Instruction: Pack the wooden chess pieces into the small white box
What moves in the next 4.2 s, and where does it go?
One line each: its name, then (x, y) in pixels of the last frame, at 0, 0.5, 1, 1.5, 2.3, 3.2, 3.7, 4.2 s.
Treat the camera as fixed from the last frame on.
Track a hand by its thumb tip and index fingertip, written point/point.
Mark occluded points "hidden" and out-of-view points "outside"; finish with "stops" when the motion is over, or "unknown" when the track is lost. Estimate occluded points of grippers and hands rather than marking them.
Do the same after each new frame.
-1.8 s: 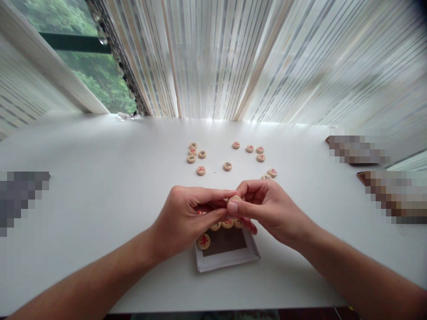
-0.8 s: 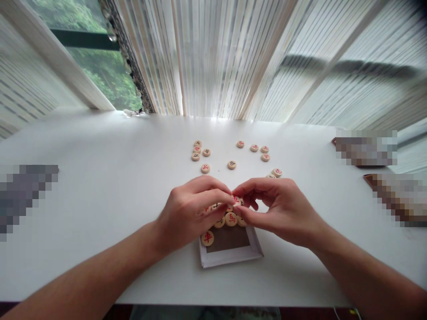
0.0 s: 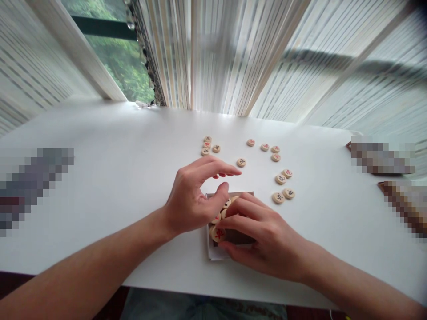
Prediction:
left hand: (224, 184)/(243, 179) (226, 184)/(243, 179) (226, 184)/(244, 177) (209, 156)/(214, 154) (198, 154)/(202, 150) (204, 160)/(208, 158) (207, 164)/(211, 162) (210, 164)/(214, 163)
right hand: (224, 236)/(216, 236) (220, 235)/(214, 236) (220, 237)/(213, 237) (308, 140)/(300, 142) (288, 147)/(282, 151) (281, 149)/(277, 156) (270, 158)/(263, 156) (256, 174)/(240, 169)

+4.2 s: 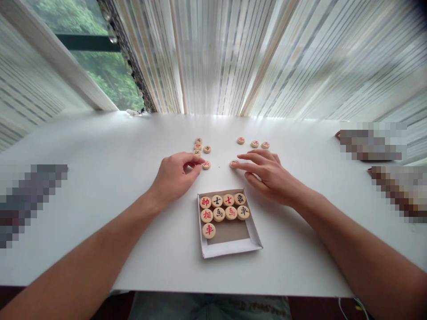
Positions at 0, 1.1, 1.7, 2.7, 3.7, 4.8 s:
round wooden chess piece with black 炮 character: (233, 164) (233, 183) (230, 184) (238, 184) (234, 183) (233, 179)
left hand: (201, 165)/(206, 164) (229, 183)/(230, 183) (230, 187)/(230, 186) (237, 195)/(238, 182) (242, 197)/(235, 177) (232, 189)/(233, 172)
right hand: (246, 171)/(231, 167) (231, 192)/(224, 181) (231, 191)/(228, 183) (229, 203)/(232, 183) (233, 203)/(224, 174) (233, 196)/(231, 174)

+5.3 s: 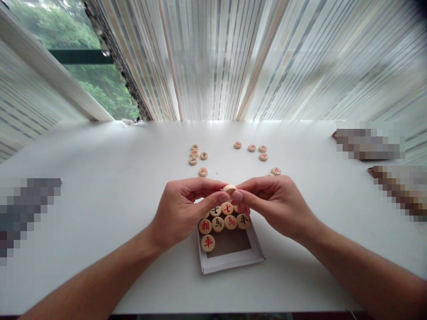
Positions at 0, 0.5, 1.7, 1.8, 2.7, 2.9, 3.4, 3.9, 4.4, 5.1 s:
round wooden chess piece with black 炮 character: (230, 190) (236, 200) (235, 201) (234, 201) (228, 196) (231, 199) (232, 204) (223, 244) (220, 240) (220, 241)
left hand: (231, 200)/(231, 189) (232, 209)/(242, 194) (238, 215)/(247, 194) (238, 214)/(246, 195) (225, 200)/(230, 203) (226, 203)/(233, 209) (213, 192)/(226, 190) (210, 188)/(222, 184) (210, 187)/(221, 184) (182, 160)/(185, 156)
right hand: (227, 205)/(225, 195) (225, 219)/(233, 209) (226, 209)/(229, 216) (226, 211)/(230, 218) (227, 216)/(222, 198) (227, 218)/(225, 199) (230, 212)/(232, 206) (226, 246)/(222, 245) (221, 245)/(236, 251) (232, 200)/(235, 210)

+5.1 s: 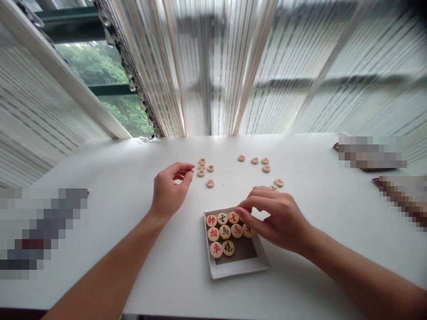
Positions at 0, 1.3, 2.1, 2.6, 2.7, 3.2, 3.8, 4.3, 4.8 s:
round wooden chess piece with black 炮 character: (273, 188) (274, 188) (238, 205) (236, 203) (236, 202) (234, 201) (237, 201) (239, 206) (239, 205)
left hand: (192, 171)/(194, 168) (200, 177)/(203, 174) (235, 206)/(241, 203) (235, 205)/(243, 203) (235, 206)/(244, 203) (236, 202)/(242, 190) (241, 216)/(242, 195) (240, 215)/(246, 197) (242, 213)/(245, 197)
right hand: (238, 208)/(241, 217) (274, 191)/(274, 188) (232, 219)/(238, 205) (235, 216)/(240, 206) (234, 215)/(239, 205) (238, 202)/(236, 196) (236, 219)/(237, 202) (237, 205)/(240, 207) (235, 220)/(239, 204)

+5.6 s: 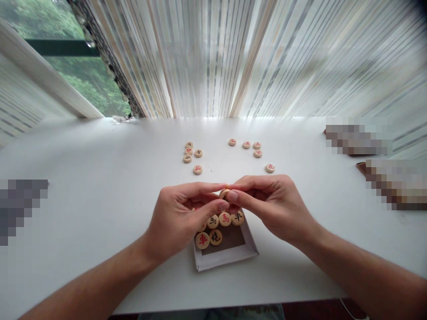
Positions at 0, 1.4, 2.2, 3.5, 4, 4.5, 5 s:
left hand: (237, 210)/(231, 188) (229, 208)/(225, 181) (226, 199)/(225, 183) (227, 204)/(228, 184) (232, 211)/(235, 196) (232, 211)/(233, 193) (230, 206)/(225, 189)
right hand: (223, 205)/(222, 196) (224, 203)/(225, 180) (222, 207)/(224, 182) (220, 203)/(218, 199) (225, 196)/(231, 210) (223, 213)/(227, 209) (220, 215)/(218, 191)

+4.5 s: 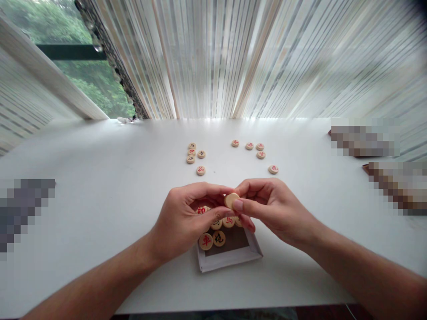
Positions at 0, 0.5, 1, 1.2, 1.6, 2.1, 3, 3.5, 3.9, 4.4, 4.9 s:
round wooden chess piece with black 炮 character: (232, 201) (228, 191) (230, 198) (230, 193) (229, 192) (232, 203) (220, 238) stops
left hand: (236, 212)/(237, 194) (234, 207)/(229, 190) (226, 201)/(228, 197) (223, 199)/(225, 189) (233, 208)/(229, 191) (226, 196)/(226, 187) (217, 186)/(219, 182) (213, 183)/(215, 178) (185, 159)/(194, 167) (186, 159)/(194, 168) (190, 163)/(200, 173)
right hand: (229, 214)/(231, 210) (224, 216)/(222, 191) (224, 213)/(222, 191) (226, 214)/(225, 190) (231, 201)/(227, 190) (231, 207)/(229, 200) (223, 246)/(223, 243) (225, 238)/(231, 240) (293, 131)/(286, 155) (287, 134)/(283, 155) (277, 141)/(275, 159)

